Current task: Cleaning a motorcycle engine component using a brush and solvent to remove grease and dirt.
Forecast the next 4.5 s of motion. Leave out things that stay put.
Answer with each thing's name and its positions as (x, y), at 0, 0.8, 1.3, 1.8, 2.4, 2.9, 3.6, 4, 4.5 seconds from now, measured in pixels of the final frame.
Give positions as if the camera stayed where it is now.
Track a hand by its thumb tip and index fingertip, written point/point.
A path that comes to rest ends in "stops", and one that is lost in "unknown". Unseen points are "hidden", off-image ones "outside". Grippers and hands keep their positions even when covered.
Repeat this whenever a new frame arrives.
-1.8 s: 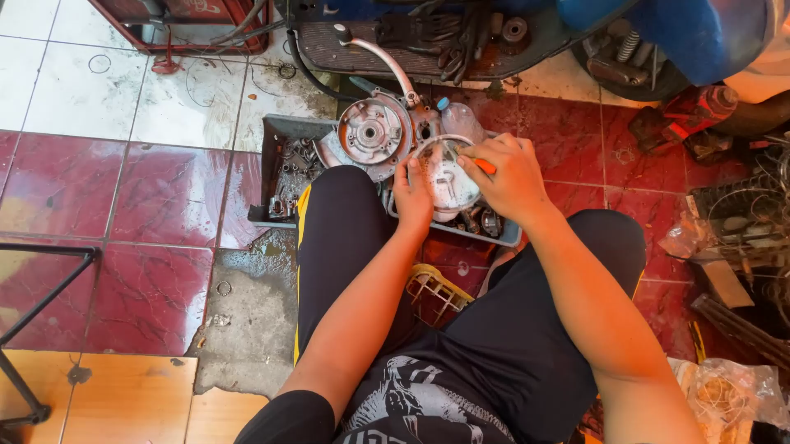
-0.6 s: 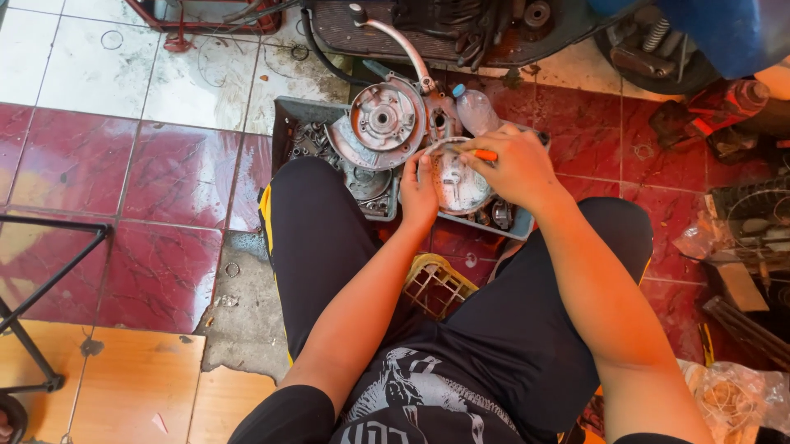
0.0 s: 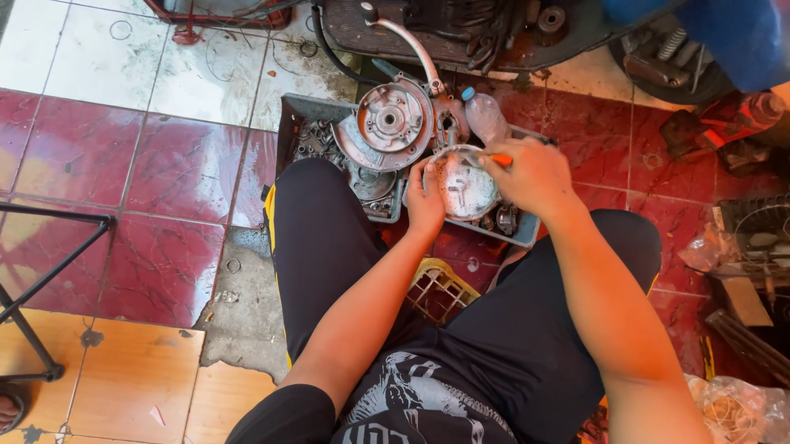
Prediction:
round metal engine cover: (464, 184) (500, 166) (483, 173) (479, 173) (485, 180) (478, 175) (492, 153) (468, 164) (471, 166)
orange-handled paintbrush: (489, 158) (555, 171) (523, 182) (518, 170) (534, 166) (572, 149) (557, 149) (522, 152) (539, 150)
left hand: (427, 167)/(435, 162) (467, 149)/(469, 140) (450, 156)/(451, 150) (449, 156)/(452, 150) (452, 161)/(457, 157) (444, 172)/(450, 172) (466, 152)/(462, 153) (446, 142)/(435, 153) (437, 143)/(476, 143)
right hand: (479, 161)/(483, 158) (543, 166)/(538, 163) (510, 185)/(506, 190) (503, 170)/(508, 170) (523, 165)/(524, 166) (572, 135)/(555, 118) (512, 144)/(519, 128) (479, 158)/(480, 140) (488, 160)/(486, 137)

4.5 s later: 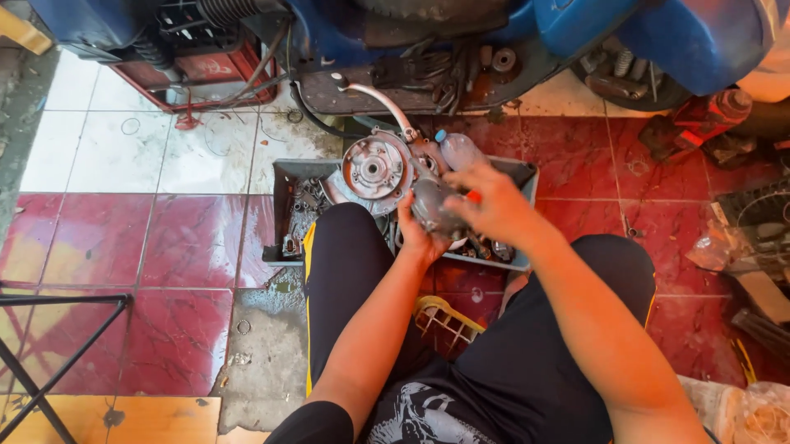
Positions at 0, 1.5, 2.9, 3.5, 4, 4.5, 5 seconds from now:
round metal engine cover: (437, 207) (429, 229) (434, 235) (423, 225) stops
orange-handled paintbrush: (491, 187) (459, 226) (453, 221) (463, 229) (464, 233) (468, 234) (478, 227)
left hand: (405, 190)/(444, 184) (402, 210)/(440, 207) (406, 210)/(442, 207) (394, 214)/(421, 202) (388, 210)/(415, 216) (388, 211)/(427, 208) (393, 211)/(438, 202)
right hand: (446, 203)/(442, 181) (464, 199)/(460, 222) (457, 204)/(451, 216) (460, 219)/(456, 228) (455, 243)/(444, 236) (465, 235)/(465, 237) (477, 230)/(473, 232)

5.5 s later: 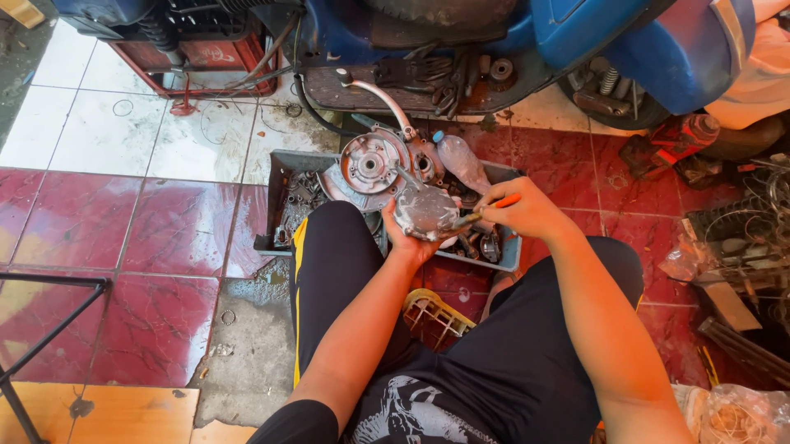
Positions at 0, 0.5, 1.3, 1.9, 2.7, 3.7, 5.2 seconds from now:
round metal engine cover: (427, 212) (435, 214) (442, 219) (442, 215) (448, 221) (429, 210) (451, 204)
orange-handled paintbrush: (481, 212) (477, 184) (480, 179) (484, 182) (492, 178) (493, 195) (444, 178)
left hand: (397, 199)/(439, 190) (403, 200)/(440, 188) (418, 204)/(447, 195) (437, 209)/(434, 180) (419, 204)/(459, 193) (396, 196)/(432, 179) (430, 192)/(452, 176)
right hand: (484, 214)/(478, 214) (473, 185)/(470, 183) (474, 175)/(469, 181) (482, 177)/(475, 177) (495, 173)/(482, 171) (495, 191)/(486, 192) (527, 172)/(525, 167)

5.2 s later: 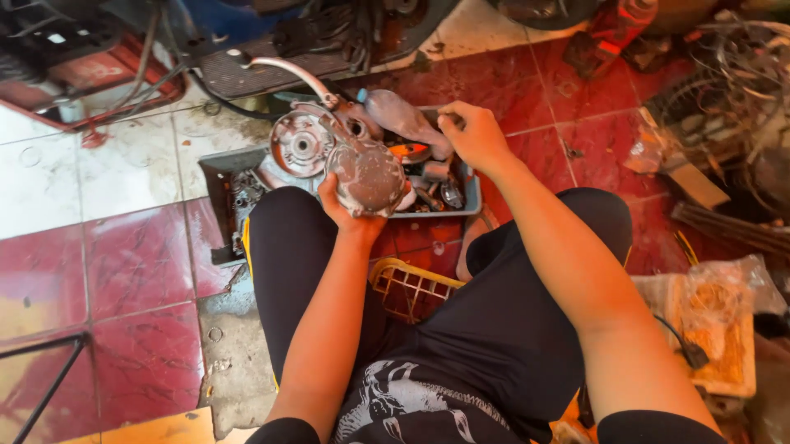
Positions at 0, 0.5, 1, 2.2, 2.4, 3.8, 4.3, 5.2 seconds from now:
round metal engine cover: (367, 176) (309, 181) (277, 173) (321, 176) (324, 176) (320, 184) (316, 183) (305, 179)
plastic bottle with blue cap: (404, 118) (398, 111) (404, 119) outside outside (353, 7) (398, 32) (437, 121)
left hand: (336, 173)/(362, 145) (271, 170)/(314, 164) (241, 168)/(272, 156) (281, 176)/(322, 148) (285, 175)/(327, 146) (280, 182)/(319, 155) (277, 183)/(311, 156) (268, 178)/(297, 150)
right hand: (442, 117)/(440, 112) (396, 134)/(407, 114) (423, 115)/(409, 139) (404, 6)/outside (373, 5)/outside (339, 12)/outside (400, 12)/(408, 3) (454, 116)/(445, 122)

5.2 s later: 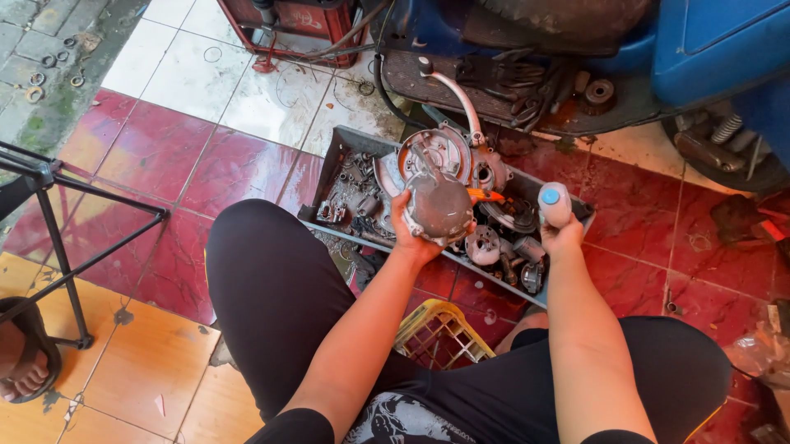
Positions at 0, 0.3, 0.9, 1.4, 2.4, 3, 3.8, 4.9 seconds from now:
round metal engine cover: (439, 210) (438, 209) (434, 212) (435, 213) (473, 227) (472, 228) (484, 230) (526, 237)
orange-handled paintbrush: (481, 196) (481, 196) (481, 190) (513, 157) (503, 231) (518, 223) (510, 243) (613, 266)
plastic bottle with blue cap: (555, 207) (542, 213) (556, 251) stops
left hand: (412, 193)/(446, 181) (407, 193)/(445, 177) (397, 195)/(446, 175) (400, 196)/(450, 177) (448, 204)/(481, 202) (446, 202)/(484, 199) (455, 198)/(502, 208) (499, 206)/(548, 211)
right hand: (574, 212)/(562, 212) (560, 211)/(561, 221) (480, 181)/(479, 172) (535, 145)/(523, 138) (499, 225)/(493, 225) (515, 210)/(513, 208) (511, 226)/(509, 237) (617, 252)/(607, 255)

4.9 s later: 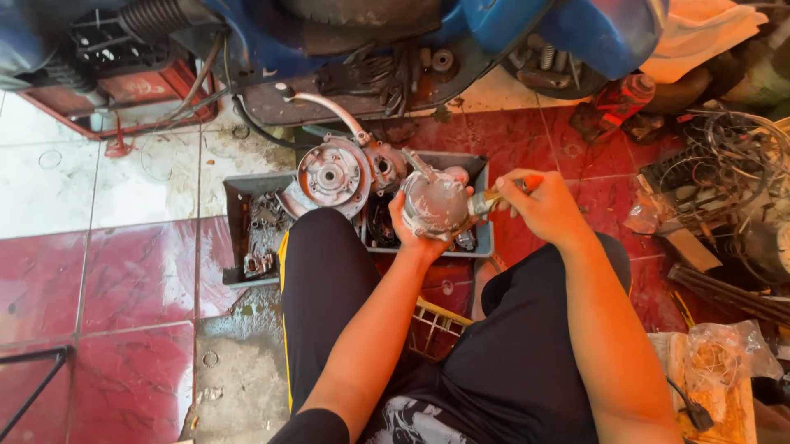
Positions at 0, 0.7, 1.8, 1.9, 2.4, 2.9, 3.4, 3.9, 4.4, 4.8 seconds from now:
round metal engine cover: (434, 205) (419, 209) (419, 216) (422, 218) (445, 228) (441, 222) (441, 225) (437, 220) (439, 221) (426, 215)
orange-handled paintbrush: (496, 195) (472, 204) (470, 205) (459, 209) (458, 193) (448, 209) (468, 193) (486, 171) (500, 177) (485, 197)
left hand: (400, 189)/(443, 175) (388, 198)/(415, 185) (383, 200)/(420, 183) (393, 192)/(435, 183) (406, 208)/(454, 198) (399, 201)/(451, 193) (412, 206)/(447, 196) (399, 205)/(446, 186) (406, 209)/(447, 191) (388, 206)/(423, 189)
right hand: (500, 183)/(495, 189) (466, 198)/(466, 210) (467, 194)/(463, 204) (463, 194)/(461, 205) (449, 185)/(446, 194) (442, 204)/(441, 214) (464, 182)/(461, 194) (487, 160)/(481, 169) (493, 164)/(487, 177) (480, 189)/(477, 203)

